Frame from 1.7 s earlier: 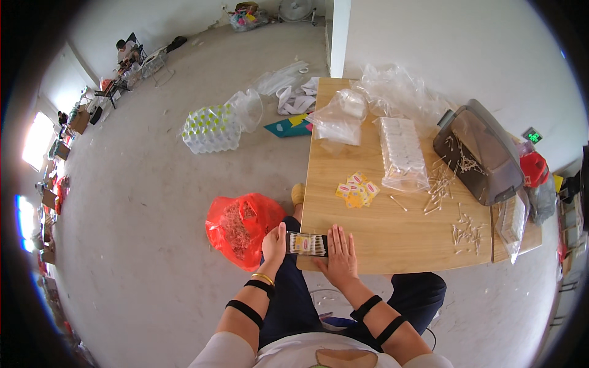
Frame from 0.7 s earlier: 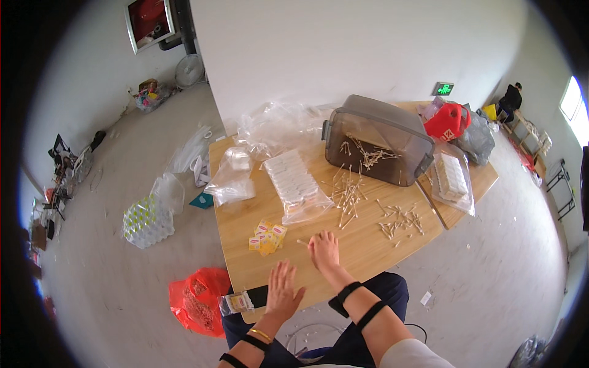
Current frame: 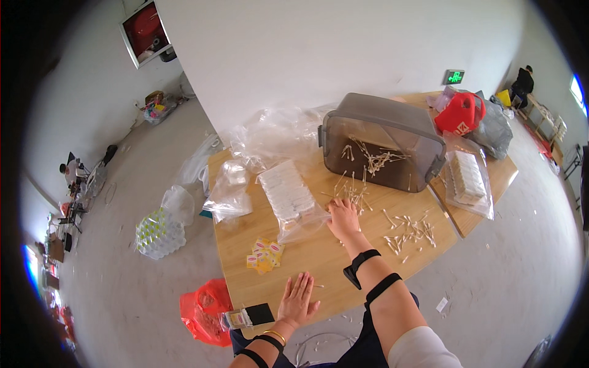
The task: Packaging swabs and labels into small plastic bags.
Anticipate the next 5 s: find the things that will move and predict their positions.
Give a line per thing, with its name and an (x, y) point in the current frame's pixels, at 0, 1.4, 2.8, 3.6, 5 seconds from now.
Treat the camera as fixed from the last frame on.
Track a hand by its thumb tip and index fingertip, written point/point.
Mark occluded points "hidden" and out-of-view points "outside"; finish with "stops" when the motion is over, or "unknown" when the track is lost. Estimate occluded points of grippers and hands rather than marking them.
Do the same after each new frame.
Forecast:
bunch of cotton swabs: (349, 200) (355, 218) (326, 270) (331, 268) (326, 276)
right hand: (329, 217)/(328, 208) (348, 224)/(363, 214) (341, 254)/(341, 252) (368, 260)/(368, 254) (335, 253)/(334, 248)

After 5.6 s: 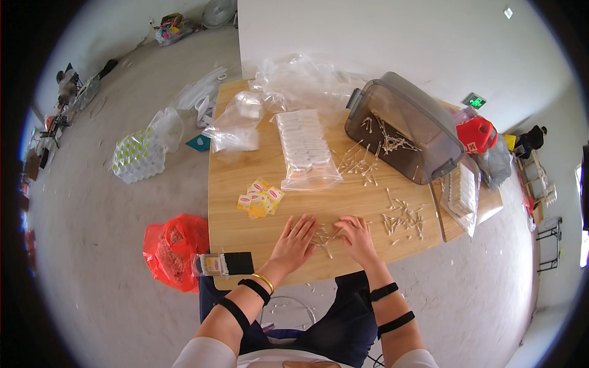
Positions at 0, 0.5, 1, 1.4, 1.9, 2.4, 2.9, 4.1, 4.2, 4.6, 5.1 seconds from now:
bunch of cotton swabs: (323, 236) (321, 239) (316, 245) (314, 246) (312, 244) (312, 245) (307, 241) (301, 241) (301, 241) (306, 242) (277, 252)
right hand: (343, 232)/(341, 229) (332, 252)/(336, 245) (337, 230)/(338, 229) (326, 230)/(324, 223) (343, 234)/(340, 226) (342, 237)/(341, 229) (330, 238)/(329, 227) (300, 257)/(316, 229) (299, 256)/(313, 229) (300, 254)/(311, 227) (275, 265)/(286, 238)

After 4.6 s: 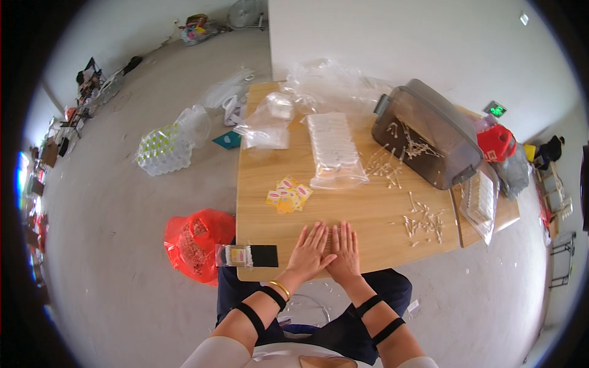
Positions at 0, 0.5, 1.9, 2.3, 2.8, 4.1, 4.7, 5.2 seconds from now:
bunch of cotton swabs: (329, 240) (300, 248) (259, 252) hidden hidden hidden hidden hidden
bunch of cotton swabs: (386, 167) (386, 167) (386, 167) (386, 167) (386, 167) (340, 228) (344, 232) (349, 231)
left hand: (336, 255)/(325, 227) (247, 243)/(229, 227) (231, 232)/(234, 246) (217, 233)/(219, 234) (306, 253)/(304, 231) (306, 256)/(305, 232) (309, 253)/(305, 230) (350, 254)/(345, 225)
right hand: (322, 251)/(334, 226) (297, 261)/(309, 236) (246, 270)/(260, 239) (292, 248)/(303, 229) (372, 187)/(387, 177) (340, 235)/(339, 228) (390, 232)/(392, 230) (357, 230)/(353, 218)

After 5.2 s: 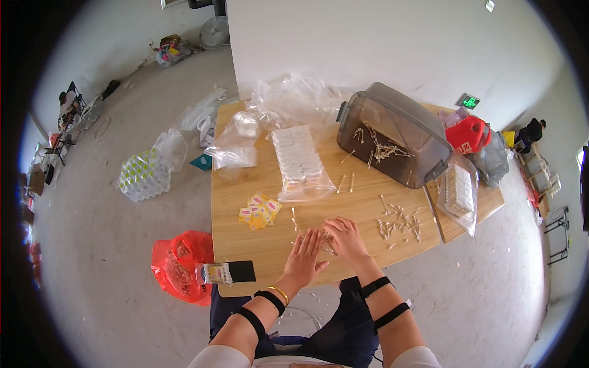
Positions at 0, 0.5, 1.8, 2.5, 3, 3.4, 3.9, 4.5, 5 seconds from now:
bunch of cotton swabs: (323, 240) (321, 247) (292, 253) (302, 254) (306, 254) (306, 252) (303, 247) (301, 252) (292, 255)
left hand: (327, 263)/(319, 235) (309, 263)/(309, 244) (304, 268)/(286, 237) (290, 272)/(284, 261) (298, 263)/(294, 244) (303, 263)/(301, 238) (310, 263)/(298, 233) (307, 267)/(289, 237) (302, 268)/(280, 241)
right hand: (331, 238)/(326, 227) (339, 250)/(341, 245) (296, 238)/(298, 227) (314, 227)/(317, 227) (320, 245)/(320, 240) (311, 250)/(312, 235) (340, 249)/(343, 236) (322, 261)/(326, 241) (293, 268)/(307, 242)

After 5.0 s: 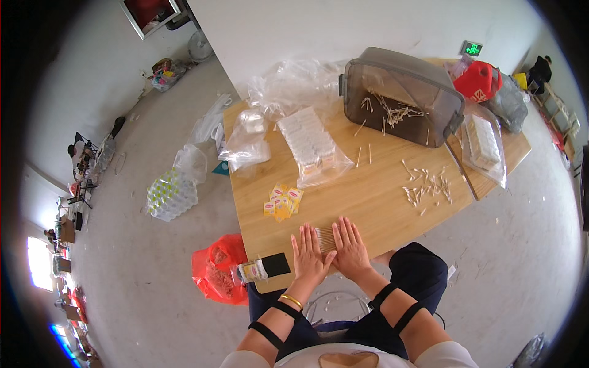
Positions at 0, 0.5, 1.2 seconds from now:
left hand: (336, 251)/(311, 227) (339, 253)/(319, 227) (338, 254)/(323, 228)

